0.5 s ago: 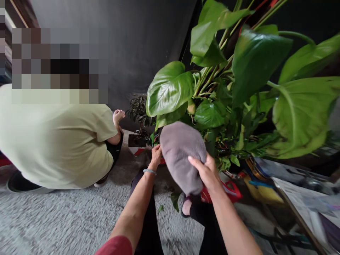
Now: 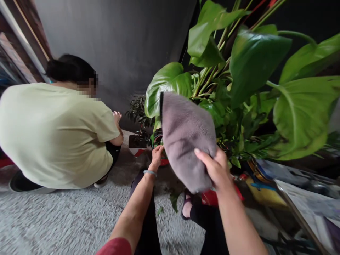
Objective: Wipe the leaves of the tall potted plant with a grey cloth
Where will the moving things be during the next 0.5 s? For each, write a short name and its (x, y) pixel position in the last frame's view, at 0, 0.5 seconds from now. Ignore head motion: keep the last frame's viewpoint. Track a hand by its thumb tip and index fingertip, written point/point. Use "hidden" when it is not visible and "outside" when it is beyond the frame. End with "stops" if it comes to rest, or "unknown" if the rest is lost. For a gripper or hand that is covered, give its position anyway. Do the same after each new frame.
grey cloth: (188, 139) (174, 179)
right hand: (192, 153)/(193, 149) (179, 180)/(182, 179)

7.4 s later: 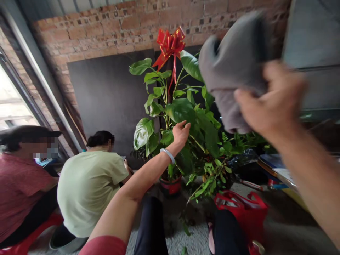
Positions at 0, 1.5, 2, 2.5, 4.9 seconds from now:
grey cloth: (234, 71) (226, 113) (215, 105) (207, 154) (170, 177)
left hand: (192, 123)/(188, 121) (180, 125)/(177, 132) (179, 126)/(175, 133) (177, 128)/(173, 134) unknown
right hand: (248, 93)/(244, 88) (230, 122)/(228, 116) (227, 110)/(216, 98) (218, 145)/(214, 141) (171, 162)/(169, 160)

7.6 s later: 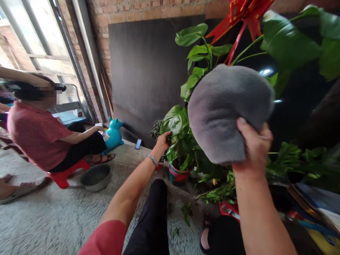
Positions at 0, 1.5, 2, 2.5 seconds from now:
grey cloth: (228, 112) (200, 187) (191, 180) (193, 172)
left hand: (172, 131)/(171, 130) (190, 148)/(188, 149) unknown
right hand: (233, 120)/(237, 113) (214, 177)/(213, 176) (199, 169)/(198, 167) (198, 166)/(196, 164)

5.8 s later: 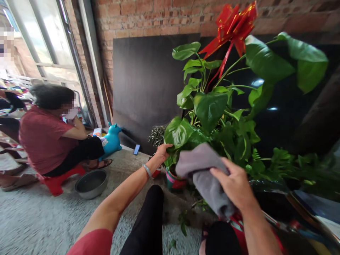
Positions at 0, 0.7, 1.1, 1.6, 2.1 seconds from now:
grey cloth: (206, 176) (207, 144) (202, 212) (219, 174) (242, 126)
left hand: (173, 145)/(171, 143) (181, 149)/(177, 148) (175, 154)/(171, 154) (195, 121)/(195, 116) (206, 105)/(211, 112)
right hand: (210, 164)/(208, 161) (210, 150)/(212, 149) (208, 202)/(205, 199) unknown

